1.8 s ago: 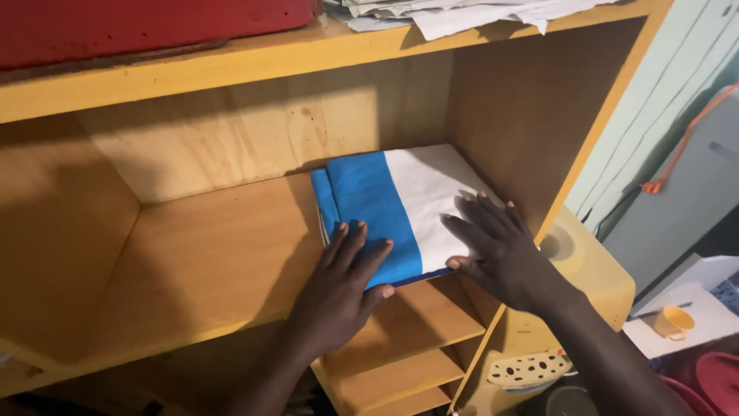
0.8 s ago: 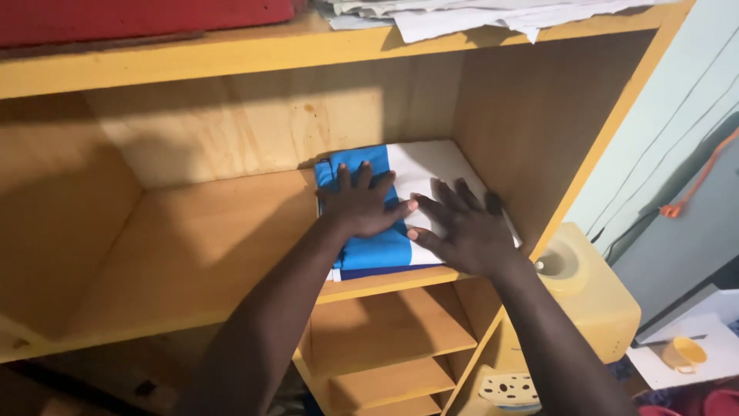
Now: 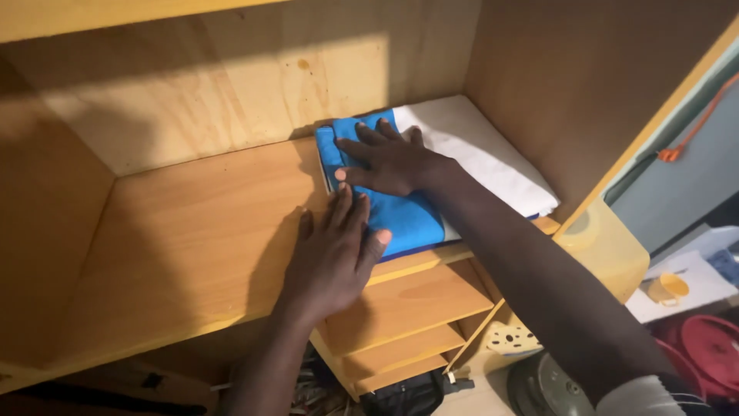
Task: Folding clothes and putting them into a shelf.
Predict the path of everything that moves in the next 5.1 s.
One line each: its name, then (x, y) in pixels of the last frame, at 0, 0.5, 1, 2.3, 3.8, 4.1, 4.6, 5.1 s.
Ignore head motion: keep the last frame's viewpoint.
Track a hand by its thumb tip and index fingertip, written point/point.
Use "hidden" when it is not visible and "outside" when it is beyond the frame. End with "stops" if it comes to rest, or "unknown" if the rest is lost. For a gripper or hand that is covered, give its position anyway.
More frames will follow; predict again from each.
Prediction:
folded turquoise and white cloth: (430, 173) (417, 172) (471, 187) outside hidden hidden hidden hidden
left hand: (389, 239)/(360, 196) (399, 258)/(371, 202) (407, 262)/(379, 204) unknown
right hand: (340, 180)/(341, 139) (520, 215)/(495, 190) (497, 260)/(506, 198) outside unknown

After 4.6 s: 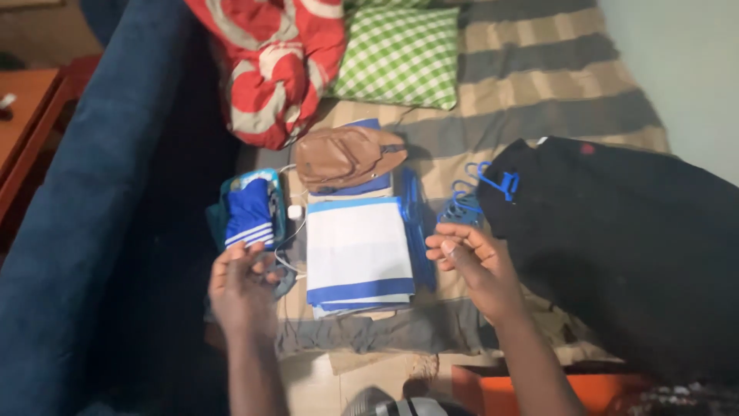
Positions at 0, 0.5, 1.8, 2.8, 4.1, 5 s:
brown leather sling bag: (346, 157) (346, 157) (363, 191) (388, 272) (467, 283) outside
left hand: (238, 251)/(244, 248) (304, 211)/(313, 208) (321, 213)/(329, 209) (376, 191)/(399, 198) (456, 178)/(492, 209) outside
right hand: (448, 244)/(438, 229) (414, 187)/(408, 183) (380, 191)/(380, 189) (418, 292)/(428, 277) outside outside

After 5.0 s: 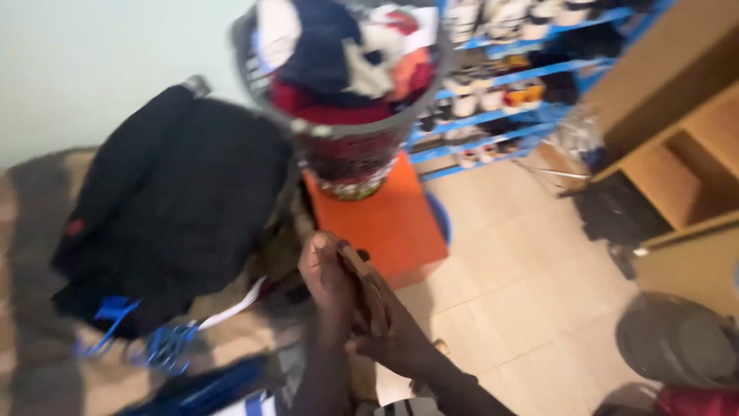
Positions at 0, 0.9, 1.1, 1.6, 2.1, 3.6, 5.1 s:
brown leather sling bag: (364, 303) (598, 183) (634, 161) (661, 159) (680, 176) (660, 195) (660, 195)
left hand: (319, 241)/(338, 253) (537, 140)/(576, 148) (569, 101)/(610, 117) (645, 108)/(648, 120) (661, 133)/(655, 139) (607, 190)/(600, 183) (626, 126)/(618, 120)
right hand: (350, 348)/(363, 267) (686, 190)/(654, 175) (705, 172)/(685, 163) (721, 173)/(706, 173) (723, 190)/(706, 189) (650, 211)/(653, 215) outside/(723, 149)

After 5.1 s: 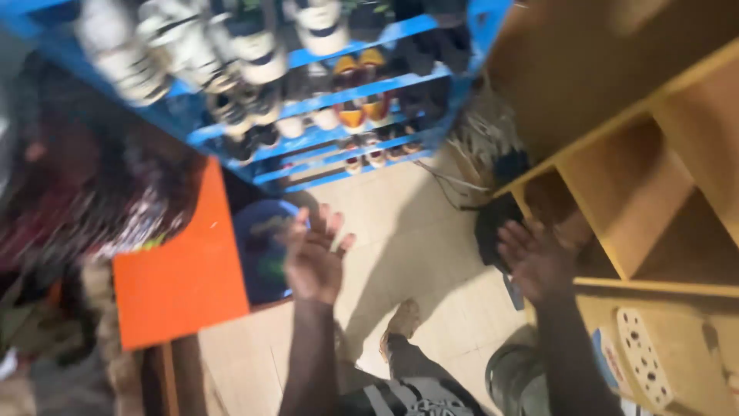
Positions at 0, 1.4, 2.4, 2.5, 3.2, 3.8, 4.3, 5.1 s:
left hand: (296, 231)/(305, 212) outside outside outside outside outside outside outside
right hand: (545, 233)/(529, 226) outside outside outside outside outside outside outside

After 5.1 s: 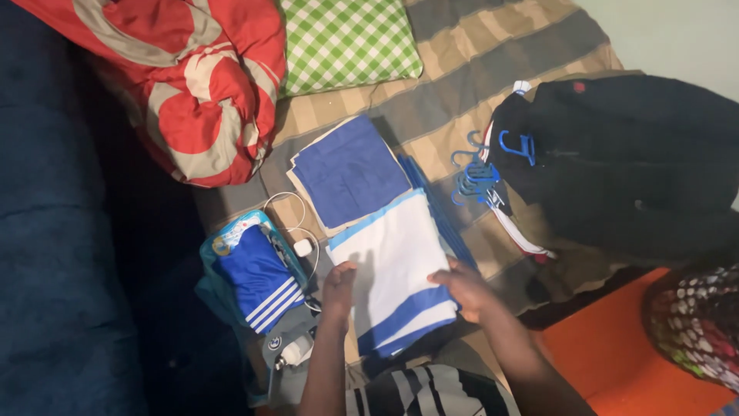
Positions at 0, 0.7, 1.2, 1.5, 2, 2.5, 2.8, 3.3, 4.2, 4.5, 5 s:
folded blue and white striped sheet: (393, 273) (531, 323) outside outside outside outside outside outside hidden hidden hidden
left hand: (348, 270)/(353, 269) (471, 294)/(471, 273) outside/(707, 384) outside outside outside outside outside unknown
right hand: (431, 277)/(426, 262) (614, 376)/(581, 354) outside outside outside outside outside outside unknown

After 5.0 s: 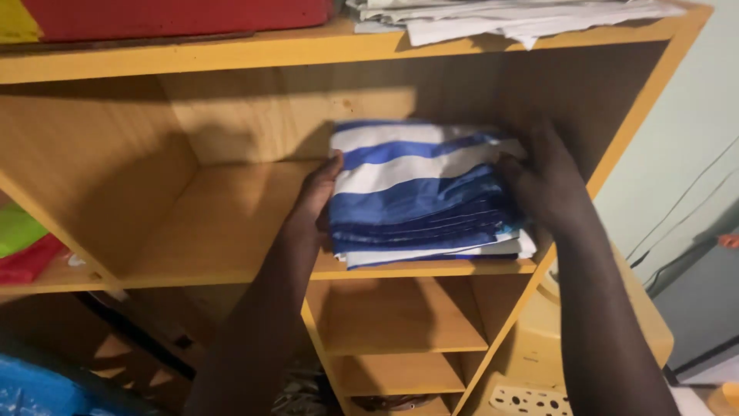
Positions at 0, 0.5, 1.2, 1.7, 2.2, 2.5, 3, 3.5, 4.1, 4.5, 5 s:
folded blue and white striped sheet: (425, 185) (410, 177) (412, 167) (407, 179) (413, 186) (405, 184) (411, 195) (399, 183) (429, 196) (429, 196) hidden
left hand: (335, 153)/(364, 156) (362, 152)/(363, 130) (359, 149)/(347, 114) (412, 156)/(402, 139) (420, 200)/(409, 164) (420, 264)/(412, 191) (390, 163)/(381, 139) (384, 253)/(387, 193) (275, 389)/(257, 350) outside unknown
right hand: (492, 162)/(503, 118) (442, 240)/(425, 191) (461, 205)/(438, 177) (414, 193)/(427, 143) (421, 213)/(427, 170) (417, 169)/(433, 148) (430, 187)/(443, 162) (460, 248)/(451, 205) (488, 269)/(478, 227) outside outside

